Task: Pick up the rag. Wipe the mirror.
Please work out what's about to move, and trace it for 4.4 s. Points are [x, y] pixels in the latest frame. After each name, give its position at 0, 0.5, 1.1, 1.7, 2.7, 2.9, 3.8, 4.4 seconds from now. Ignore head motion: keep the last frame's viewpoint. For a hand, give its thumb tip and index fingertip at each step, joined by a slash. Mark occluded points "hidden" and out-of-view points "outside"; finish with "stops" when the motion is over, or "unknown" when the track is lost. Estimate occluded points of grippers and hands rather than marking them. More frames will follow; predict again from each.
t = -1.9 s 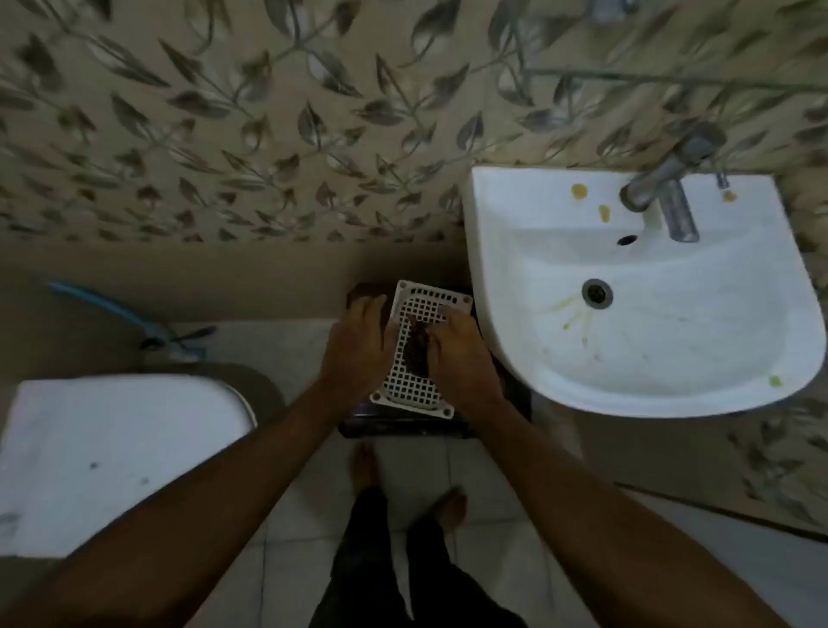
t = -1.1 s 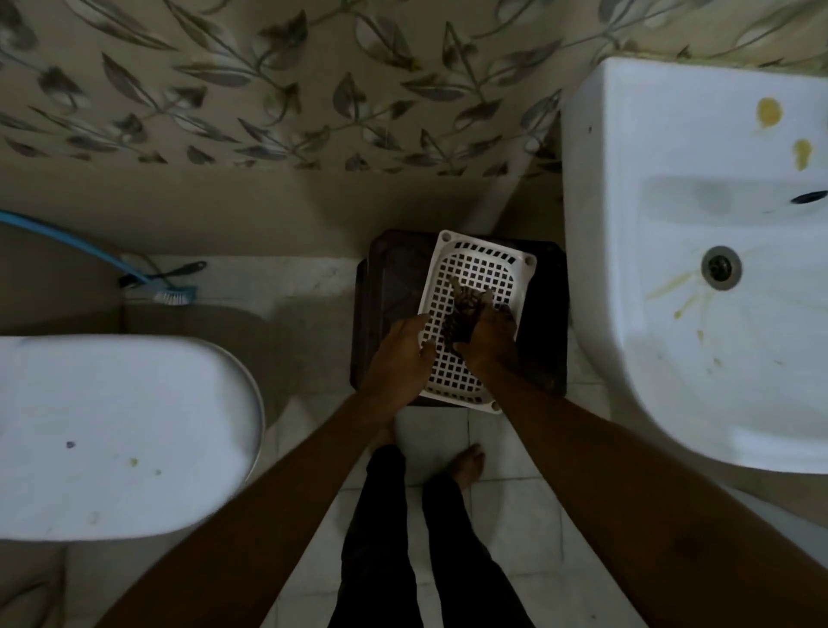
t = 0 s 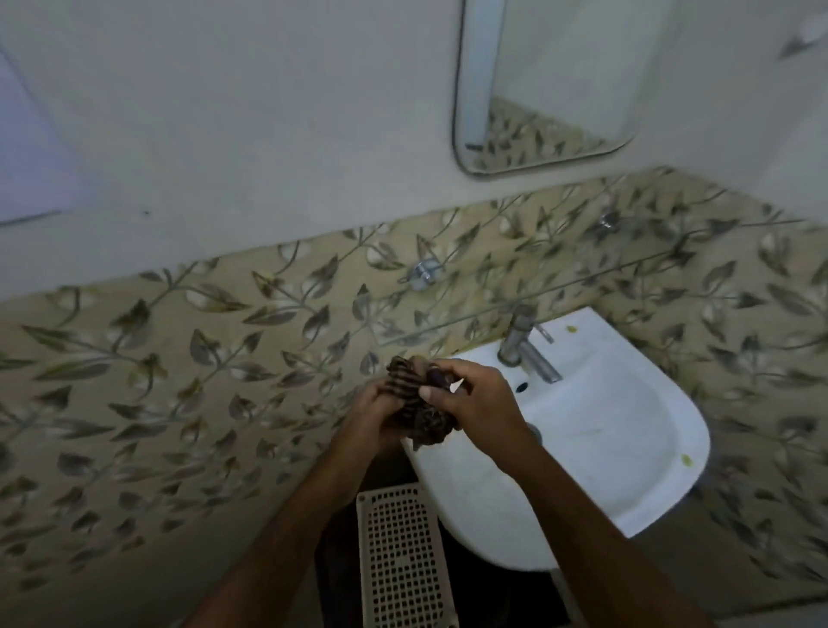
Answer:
brown striped rag: [420, 398] [521, 271] [544, 222] [696, 66] outside outside outside outside
left hand: [405, 403]/[410, 388] [498, 251]/[499, 243] [535, 107]/[511, 135] outside outside outside outside outside
right hand: [425, 391]/[423, 372] [561, 245]/[557, 235] [591, 158]/[550, 180] outside outside outside outside outside

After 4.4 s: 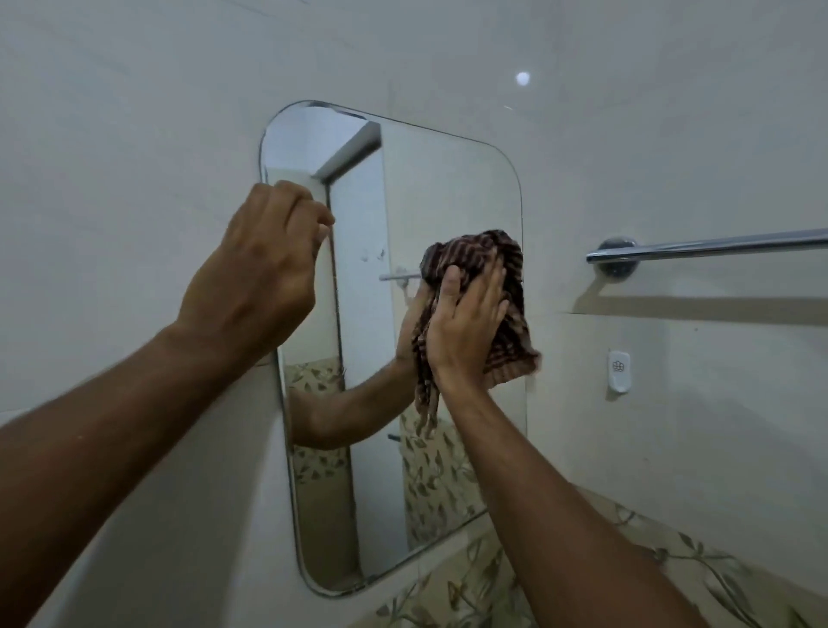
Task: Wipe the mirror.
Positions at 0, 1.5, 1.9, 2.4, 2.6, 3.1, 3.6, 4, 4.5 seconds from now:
brown striped rag: [476, 311] [391, 204] [485, 205] [481, 231] [365, 201] [368, 242] [354, 414] [344, 460] [358, 426]
left hand: [312, 227]/[316, 221] [335, 215]/[280, 143] [339, 219]/[278, 142] [341, 219]/[283, 143] [307, 199]/[261, 132] [310, 220]/[303, 222] [297, 260]/[308, 286] [315, 276]/[314, 295] [327, 290]/[319, 303]
right hand: [454, 270]/[491, 253] [338, 190]/[373, 135] [462, 165]/[489, 138] [454, 197]/[487, 167] [313, 209]/[338, 145] [318, 242]/[335, 185] [319, 449]/[313, 386] [307, 496]/[322, 428] [318, 444]/[347, 385]

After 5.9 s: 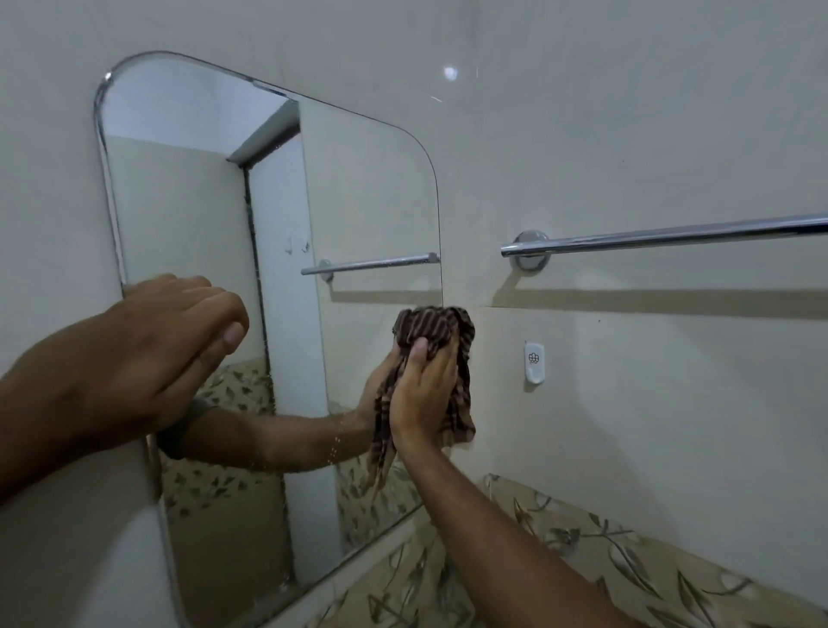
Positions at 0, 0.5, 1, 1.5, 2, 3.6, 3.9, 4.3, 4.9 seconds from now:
brown striped rag: [431, 369] [422, 377] [338, 399] [259, 541] [313, 517] [224, 371] [139, 146] [169, 306] [218, 502]
left hand: [235, 325]/[233, 348] [240, 328]/[232, 346] [233, 323]/[230, 335] [221, 316]/[219, 332] [237, 342]/[225, 358] [109, 292]/[133, 325] [60, 278]/[94, 308] outside/[56, 304] [173, 328]/[167, 353]
right hand: [424, 340]/[451, 328] [402, 356]/[433, 332] [303, 403]/[344, 353] [250, 565]/[264, 504] [297, 528]/[316, 472] [154, 429]/[195, 360] [105, 177]/[132, 104] [163, 358]/[176, 289] [163, 562]/[192, 512]

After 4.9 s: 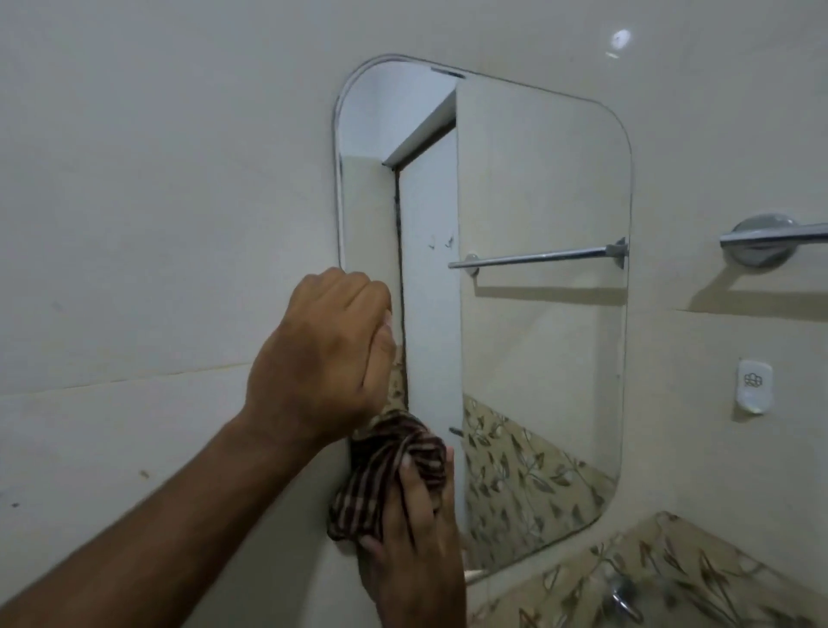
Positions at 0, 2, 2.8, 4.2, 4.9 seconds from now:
brown striped rag: [388, 477] [412, 519] [400, 540] [382, 37] [405, 529]
left hand: [377, 311]/[370, 333] [431, 376]/[404, 382] [430, 378]/[409, 387] [332, 285]/[346, 316] unknown
right hand: [347, 520]/[366, 480] [392, 557]/[419, 509] [388, 587]/[384, 540] [372, 73]/[396, 15] [442, 562]/[434, 507]

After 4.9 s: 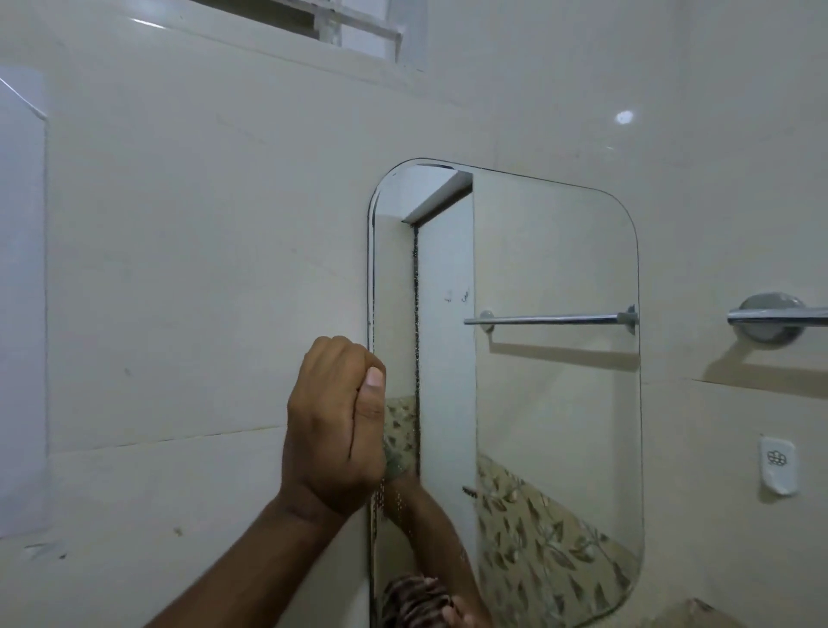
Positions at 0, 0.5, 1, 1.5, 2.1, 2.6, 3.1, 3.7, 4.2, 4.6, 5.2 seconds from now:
brown striped rag: [418, 603] [473, 468] [495, 466] [636, 392] [569, 296] [426, 222] [400, 360] [425, 345] [461, 353] [404, 553] [516, 547]
right hand: outside/[448, 581] [417, 516]/[459, 458] [475, 505]/[499, 451] [633, 394]/[655, 375] [563, 314]/[589, 272] [419, 261]/[432, 205] [405, 410]/[393, 354] [434, 386]/[432, 331] [471, 392]/[472, 341] [411, 594]/[396, 564] [508, 584]/[531, 536]

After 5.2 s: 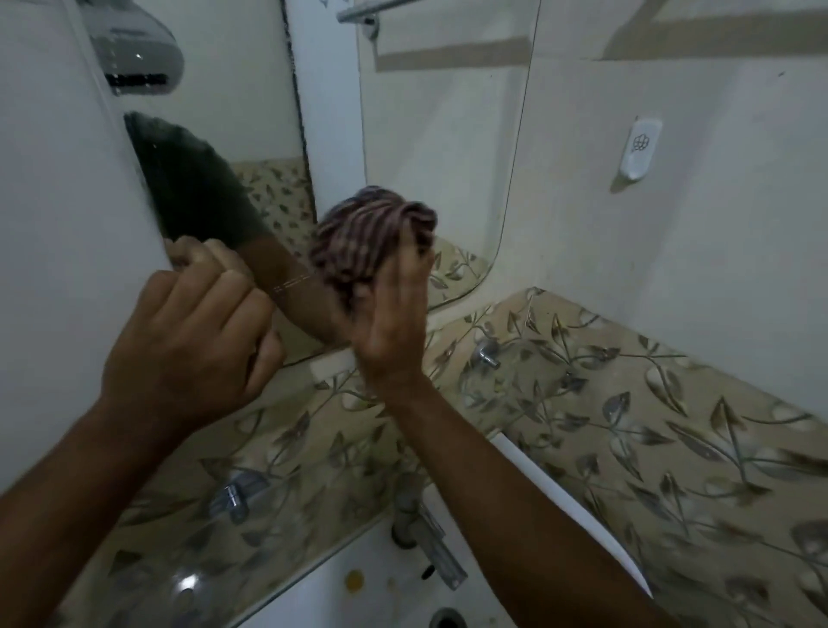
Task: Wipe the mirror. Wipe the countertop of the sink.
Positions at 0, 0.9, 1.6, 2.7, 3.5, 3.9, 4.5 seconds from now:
brown striped rag: [371, 242] [335, 292] [262, 325] outside [153, 587] [264, 530] [340, 481]
left hand: [268, 307]/[246, 311] [250, 307]/[247, 318] [230, 304]/[239, 314] outside outside outside/[148, 603] [252, 594]/[279, 537]
right hand: [361, 275]/[389, 232] [316, 331]/[336, 291] [246, 400]/[230, 363] [40, 531]/[53, 592] outside/[106, 572] [181, 589]/[229, 506] [288, 519]/[307, 460]

